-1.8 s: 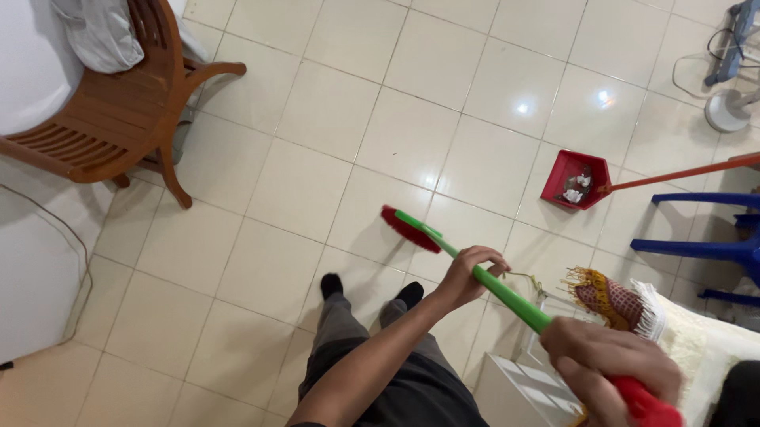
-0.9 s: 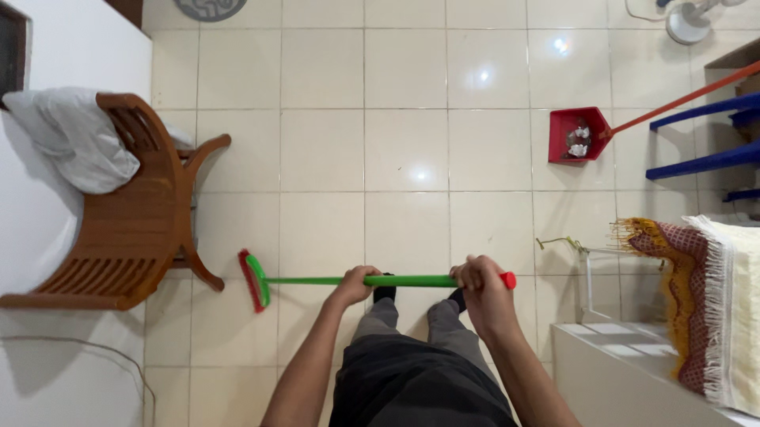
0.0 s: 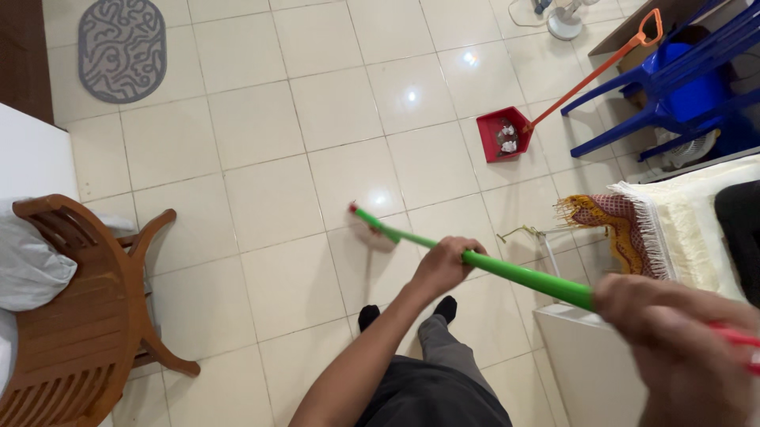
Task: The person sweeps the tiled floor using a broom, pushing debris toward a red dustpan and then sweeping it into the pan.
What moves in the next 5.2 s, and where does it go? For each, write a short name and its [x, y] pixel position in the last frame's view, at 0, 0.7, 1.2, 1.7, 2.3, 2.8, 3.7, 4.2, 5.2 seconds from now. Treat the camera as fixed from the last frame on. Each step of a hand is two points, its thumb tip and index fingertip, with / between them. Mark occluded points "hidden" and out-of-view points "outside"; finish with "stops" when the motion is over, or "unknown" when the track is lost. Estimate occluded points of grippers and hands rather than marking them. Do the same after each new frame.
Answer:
green broom with red bristles: [475, 259] [450, 286] [530, 242] [457, 259] [373, 254] [431, 187] [305, 237] [409, 176] [404, 212]
left hand: [478, 262]/[481, 257] [434, 290]/[444, 285] [526, 231]/[531, 229] [447, 267]/[446, 263] [371, 261]/[378, 258] [449, 190]/[454, 192] [313, 249]/[319, 249] [429, 185]/[432, 189] [400, 232]/[403, 230]
right hand: [661, 308]/[642, 336] [567, 242]/[578, 272] [640, 293]/[641, 310] [625, 212]/[628, 244] [454, 221]/[452, 236] [494, 211]/[497, 223] [372, 194]/[372, 208] [477, 177]/[474, 190] [521, 152]/[518, 172]

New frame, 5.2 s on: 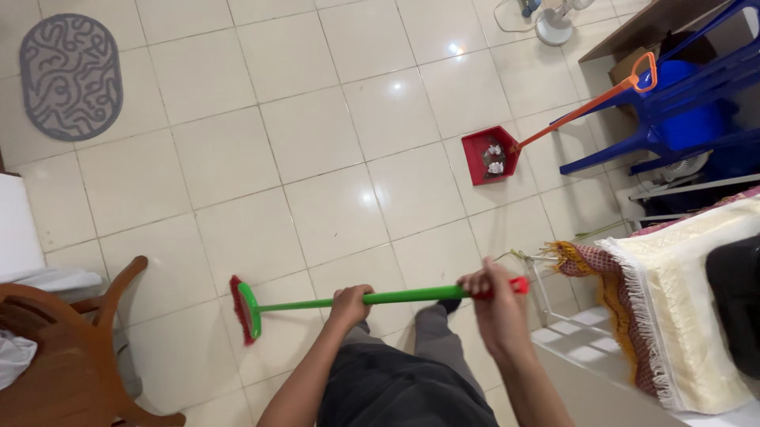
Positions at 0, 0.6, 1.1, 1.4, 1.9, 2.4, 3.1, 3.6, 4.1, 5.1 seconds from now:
green broom with red bristles: [373, 298] [503, 261] [569, 254] [545, 249] [504, 218] [525, 198] [416, 200] [479, 159] [505, 171] [510, 154]
left hand: [373, 299]/[376, 296] [496, 248]/[499, 252] [543, 249]/[550, 250] [519, 248]/[526, 246] [485, 205]/[485, 210] [510, 212]/[512, 207] [409, 215]/[417, 215] [479, 181]/[485, 182] [492, 196]/[502, 193] [501, 185]/[502, 182]
right hand: [495, 259]/[492, 284] [633, 279]/[624, 291] outside [703, 240]/[681, 244] [585, 270]/[616, 272] [756, 234]/[756, 262] [529, 184]/[531, 207] [533, 174]/[530, 192] [739, 230]/[712, 270] [579, 206]/[576, 228]

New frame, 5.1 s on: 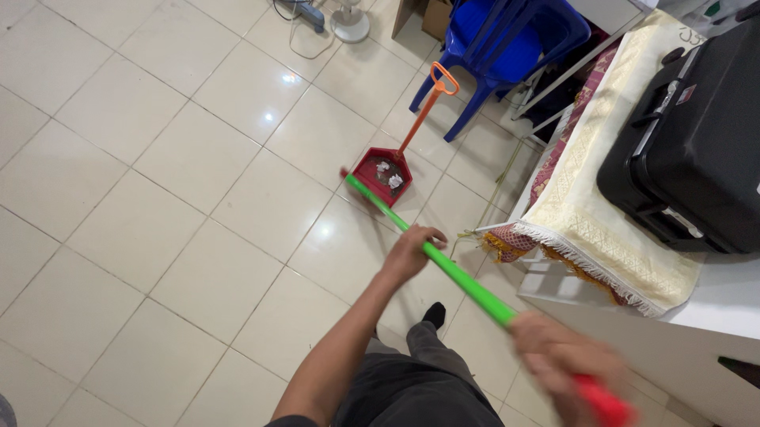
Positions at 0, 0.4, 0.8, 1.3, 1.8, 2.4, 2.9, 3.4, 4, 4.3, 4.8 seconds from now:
green broom with red bristles: [433, 253] [422, 286] [410, 271] [472, 262] [520, 265] [517, 283] [518, 306] [423, 289] [392, 313] [313, 353] [370, 301]
left hand: [442, 246]/[441, 242] [429, 285]/[426, 282] [416, 257]/[421, 261] [483, 254]/[477, 251] [522, 266]/[510, 262] [515, 281]/[496, 286] [528, 300]/[504, 310] [431, 267]/[416, 279] [409, 309]/[395, 309] [326, 347]/[318, 346] [391, 281]/[392, 279]
right hand: [537, 364]/[548, 378] [626, 248]/[635, 292] [504, 310]/[513, 333] [695, 398]/[676, 416] [547, 332]/[560, 347] [679, 323]/[682, 357] outside [488, 373]/[510, 384] [603, 299]/[592, 336] [381, 276]/[386, 301] [448, 281]/[442, 306]

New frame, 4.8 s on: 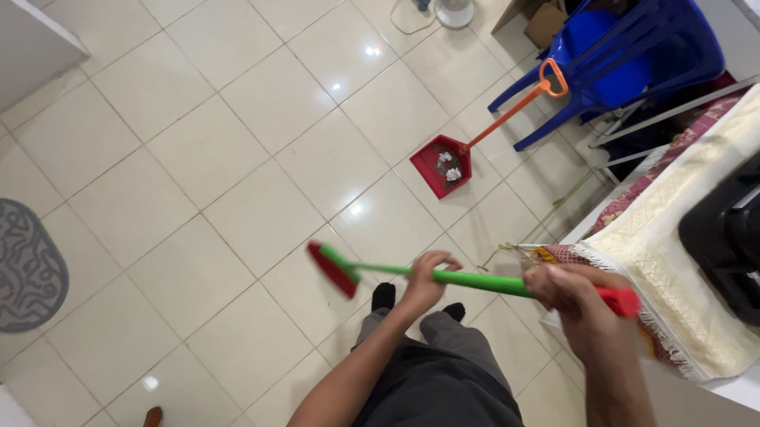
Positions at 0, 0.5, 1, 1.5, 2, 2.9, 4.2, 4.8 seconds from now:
green broom with red bristles: [442, 276] [471, 247] [427, 292] [414, 310] [491, 253] [319, 176] [383, 92] [393, 117]
left hand: [452, 268]/[453, 267] [488, 237]/[486, 235] [433, 293]/[436, 285] [410, 311]/[419, 302] [495, 242]/[499, 241] [329, 182]/[330, 185] [396, 119]/[391, 110] [414, 152]/[390, 149]
right hand: [556, 271]/[541, 293] [494, 329]/[508, 344] [596, 249]/[582, 288] [509, 277]/[508, 296] [544, 314]/[550, 329] [390, 181]/[381, 196] [350, 106]/[351, 125] [425, 110]/[396, 134]

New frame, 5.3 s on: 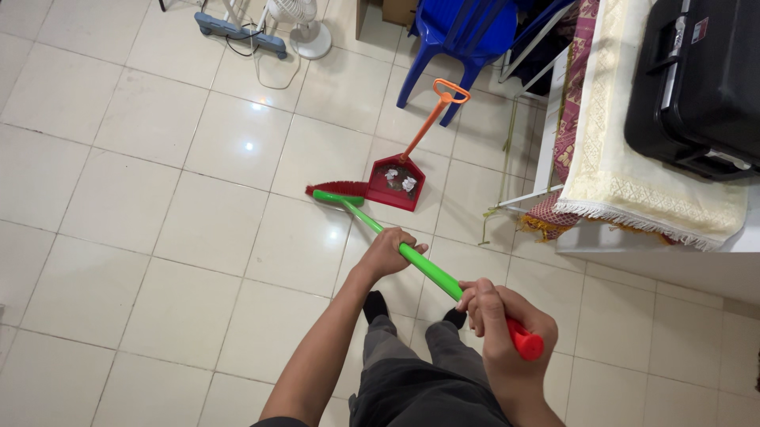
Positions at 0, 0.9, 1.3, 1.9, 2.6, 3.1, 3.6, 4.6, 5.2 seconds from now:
green broom with red bristles: [408, 253] [446, 330] [380, 345] [481, 303] [465, 302] [466, 296] [509, 312] [453, 289] [451, 309]
left hand: [427, 246]/[399, 254] [456, 307]/[438, 323] [388, 321]/[382, 325] [490, 278]/[482, 281] [472, 269]/[459, 285] [469, 260]/[458, 275] [514, 282]/[498, 291] [462, 261]/[463, 261] [459, 290]/[463, 289]
right hand: [486, 281]/[476, 323] [673, 409]/[649, 414] [479, 301]/[486, 334] [599, 409]/[634, 426] [550, 378]/[575, 388] [530, 401]/[566, 405] outside [526, 383]/[548, 398] [580, 344]/[594, 378]

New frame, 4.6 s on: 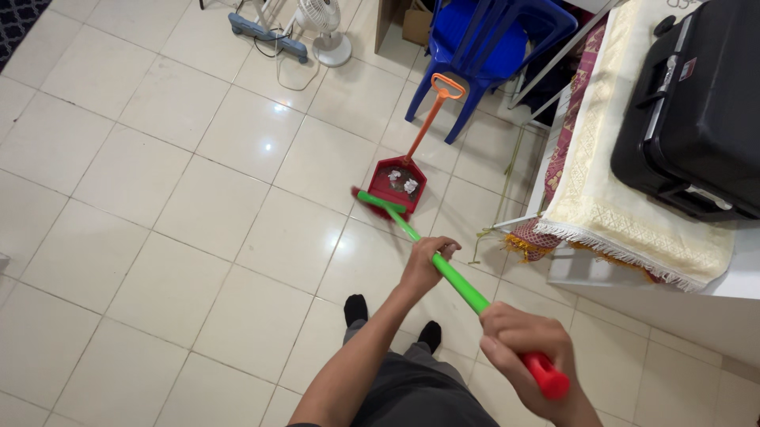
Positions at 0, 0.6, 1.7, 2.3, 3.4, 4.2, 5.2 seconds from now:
green broom with red bristles: [441, 263] [435, 279] [440, 296] [559, 408] [568, 409] [524, 213] [541, 171]
left hand: [457, 247]/[457, 248] [449, 273]/[454, 273] [457, 291]/[460, 291] [560, 422]/[551, 409] [566, 415]/[552, 400] [519, 234]/[502, 230] [533, 196]/[518, 191]
right hand: [491, 340]/[511, 357] [540, 298]/[551, 332] [482, 401]/[516, 416] outside outside [541, 256]/[579, 268] [543, 211]/[566, 226]

